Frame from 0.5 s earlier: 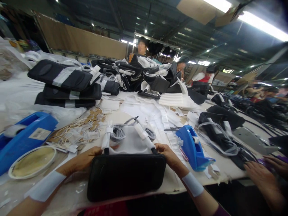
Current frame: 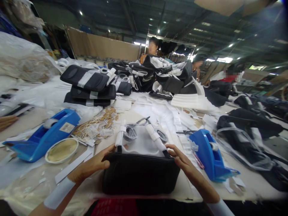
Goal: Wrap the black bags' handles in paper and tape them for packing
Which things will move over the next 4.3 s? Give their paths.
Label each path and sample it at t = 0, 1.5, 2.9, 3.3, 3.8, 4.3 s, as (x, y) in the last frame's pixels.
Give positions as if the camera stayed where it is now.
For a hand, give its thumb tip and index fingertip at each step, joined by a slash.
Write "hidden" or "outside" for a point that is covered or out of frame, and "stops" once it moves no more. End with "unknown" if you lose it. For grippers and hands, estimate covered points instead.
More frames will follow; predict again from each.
left hand: (111, 162)/(122, 147) (117, 166)/(116, 160) (141, 151)/(145, 149) (143, 152)/(148, 146) (144, 154)/(147, 149) (143, 154)/(147, 149)
right hand: (175, 157)/(165, 148) (170, 164)/(167, 159) (161, 149)/(165, 148) (152, 142)/(154, 134) (156, 141)/(157, 131) unknown

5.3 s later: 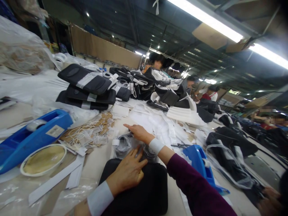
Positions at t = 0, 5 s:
right hand: (136, 133)/(126, 125) (138, 168)/(135, 165)

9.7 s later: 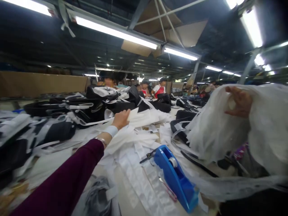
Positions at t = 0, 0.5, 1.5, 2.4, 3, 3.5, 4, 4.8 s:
bunch of white foam sheets: (133, 123) (118, 137) stops
left hand: (127, 121)/(127, 111) (115, 145)/(119, 136) (82, 188)/(90, 178) (79, 187)/(88, 182) (79, 184)/(87, 179) (78, 196)/(85, 193) (83, 194)/(88, 194) (83, 195)/(88, 194)

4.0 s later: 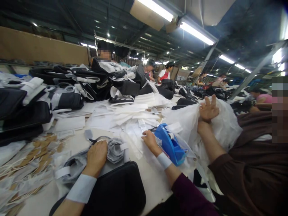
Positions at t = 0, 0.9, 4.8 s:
black bag with wrapped handles: (106, 185) (105, 198) (116, 207)
left hand: (104, 146)/(106, 147) (103, 146)/(106, 148) (113, 209)/(109, 191)
right hand: (143, 138)/(143, 135) (139, 129)/(140, 128) unknown

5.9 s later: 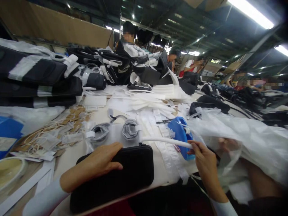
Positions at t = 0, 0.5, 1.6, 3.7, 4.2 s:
black bag with wrapped handles: (116, 169) (116, 170) (117, 171) (114, 163) (117, 159)
long white foam strip: (167, 141) (161, 145) hidden hidden hidden
left hand: (121, 165)/(120, 157) (121, 166)/(122, 155) (120, 165)/(122, 155) (120, 124)/(122, 126) (121, 124)/(121, 126)
right hand: (194, 144)/(191, 143) (178, 142)/(175, 142) (147, 153)/(146, 155) (153, 152)/(142, 147) (148, 110)/(150, 110)

